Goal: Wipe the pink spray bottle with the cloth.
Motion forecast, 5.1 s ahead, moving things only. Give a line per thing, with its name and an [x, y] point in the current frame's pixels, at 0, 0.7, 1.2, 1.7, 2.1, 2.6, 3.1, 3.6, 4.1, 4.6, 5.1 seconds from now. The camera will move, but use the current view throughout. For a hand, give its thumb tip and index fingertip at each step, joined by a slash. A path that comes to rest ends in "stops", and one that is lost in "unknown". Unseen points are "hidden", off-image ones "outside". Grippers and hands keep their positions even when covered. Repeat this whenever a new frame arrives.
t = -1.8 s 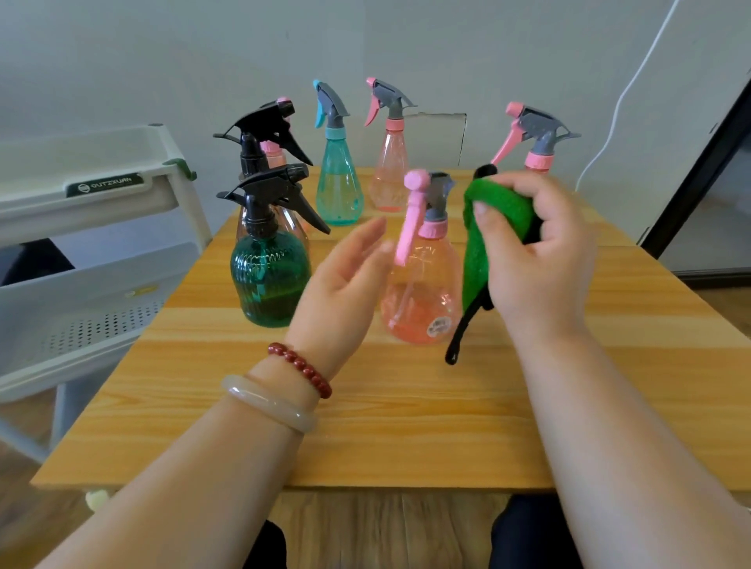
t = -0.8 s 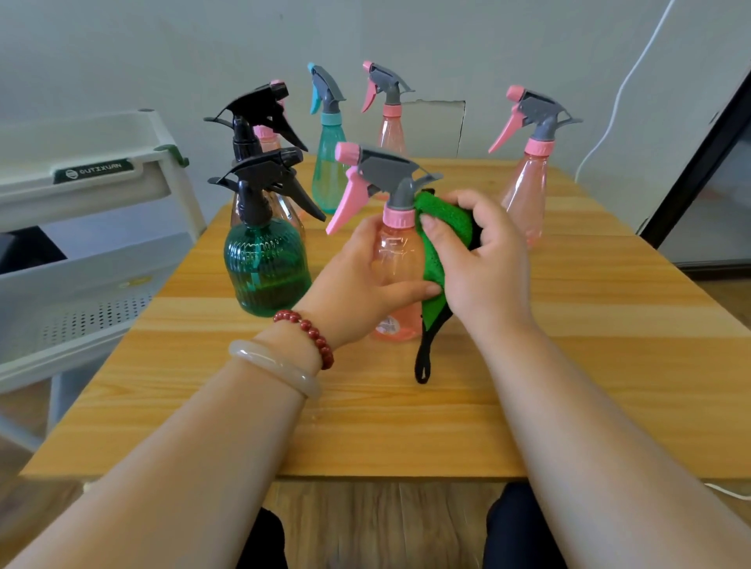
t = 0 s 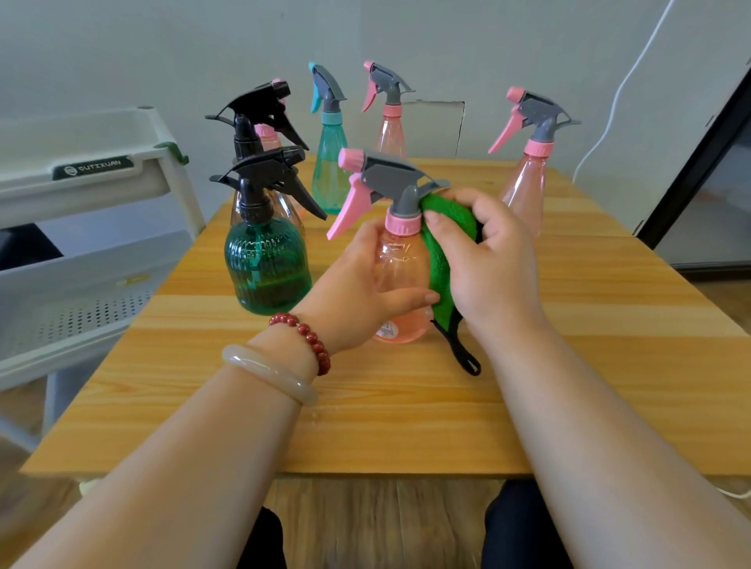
pink spray bottle with grey head: [402, 258] [401, 260] [392, 256] [391, 258] [390, 255] [377, 251] [377, 249] [377, 249] [376, 248] [371, 248] [378, 253]
green cloth with black trim: [440, 258] [440, 271] [433, 268] [428, 272] [424, 269] [409, 273] [415, 291] [416, 288] [408, 278] [413, 287] [431, 296]
left hand: [431, 297]/[405, 224] [464, 262]/[411, 225] [414, 250]/[394, 227] [439, 243]/[419, 228] [421, 248]/[404, 222] [386, 238]/[392, 215] [382, 235]/[383, 211] [387, 233]/[381, 214] [380, 235]/[369, 216] [386, 254]/[354, 222] [394, 259]/[368, 221]
right hand: [425, 206]/[423, 193] [425, 214]/[423, 203] [417, 216]/[416, 201] [411, 218]/[411, 198] [414, 222]/[410, 196] [403, 230]/[401, 209] [415, 239]/[407, 231] [411, 240]/[404, 227] [401, 232]/[393, 214] [408, 239]/[401, 236] [406, 248]/[401, 241]

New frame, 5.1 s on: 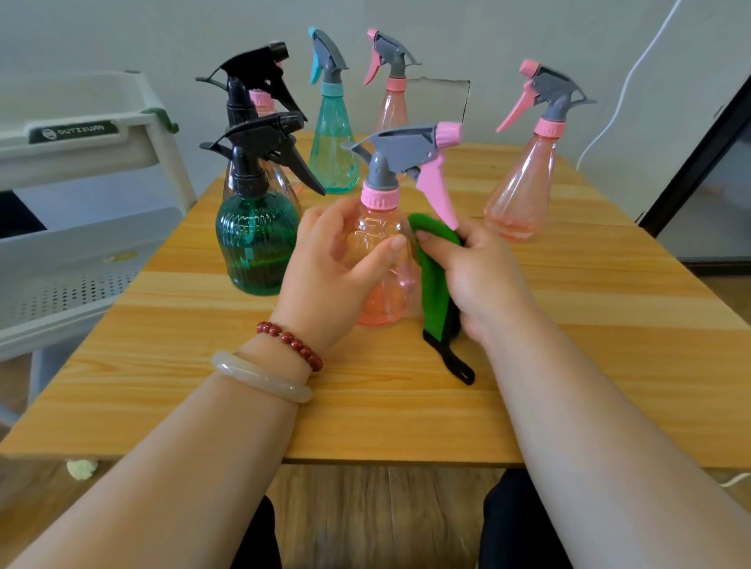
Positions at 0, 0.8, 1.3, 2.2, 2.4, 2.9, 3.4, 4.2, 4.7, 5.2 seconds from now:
green cloth with black trim: [434, 279] [447, 251] [443, 269] [474, 258] [442, 247] [450, 257] [461, 232] [432, 248] [434, 238] [439, 263]
left hand: [398, 239]/[371, 198] [417, 250]/[388, 200] [426, 257]/[389, 209] [410, 253]/[393, 209] [411, 252]/[391, 209] [410, 251]/[388, 208] [409, 250]/[384, 207] [405, 243]/[383, 200] stops
right hand: [410, 229]/[404, 221] [433, 195]/[424, 195] [417, 216]/[411, 213] [460, 205]/[472, 194] [445, 198]/[456, 182] [432, 247]/[429, 224] [445, 200]/[479, 184] [414, 207]/[409, 192] [417, 200]/[420, 188] [422, 222]/[422, 209]

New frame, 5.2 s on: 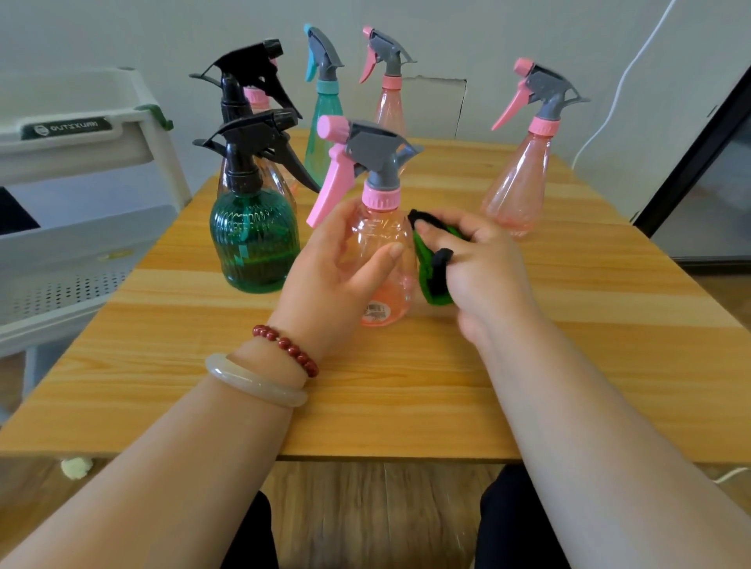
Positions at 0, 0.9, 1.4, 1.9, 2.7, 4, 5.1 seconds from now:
green cloth with black trim: [432, 260] [426, 265] [435, 235] [429, 229] [435, 229] [431, 236] [426, 265]
left hand: [399, 245]/[377, 198] [384, 250]/[363, 205] [428, 267]/[373, 202] [406, 268]/[373, 216] [403, 264]/[379, 222] [404, 257]/[384, 210] [403, 250]/[362, 202]
right hand: [415, 219]/[415, 207] [408, 228]/[409, 223] [418, 199]/[421, 190] [414, 187]/[415, 180] [421, 189]/[423, 181] [393, 224]/[391, 207] [405, 231]/[402, 221]

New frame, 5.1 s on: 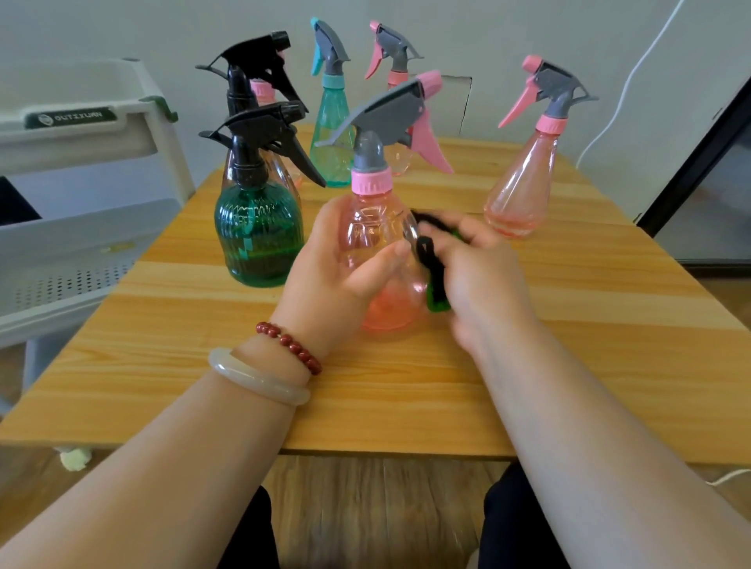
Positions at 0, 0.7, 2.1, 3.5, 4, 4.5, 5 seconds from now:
pink spray bottle with grey head: [378, 225] [376, 217] [393, 184] [419, 188] [411, 185] [425, 181] [421, 172]
green cloth with black trim: [433, 260] [433, 244] [447, 214] [481, 195] [460, 223] [478, 200] [477, 210]
left hand: [411, 244]/[370, 196] [402, 229]/[369, 193] [389, 165]/[389, 167] [411, 186]/[408, 161] [413, 194]/[407, 173] [405, 185]/[413, 168] [389, 175]/[418, 176]
right hand: [412, 226]/[410, 216] [419, 210]/[414, 198] [415, 202]/[408, 179] [454, 184]/[443, 155] [444, 222]/[416, 196] [458, 199]/[442, 164] [463, 188]/[462, 149]

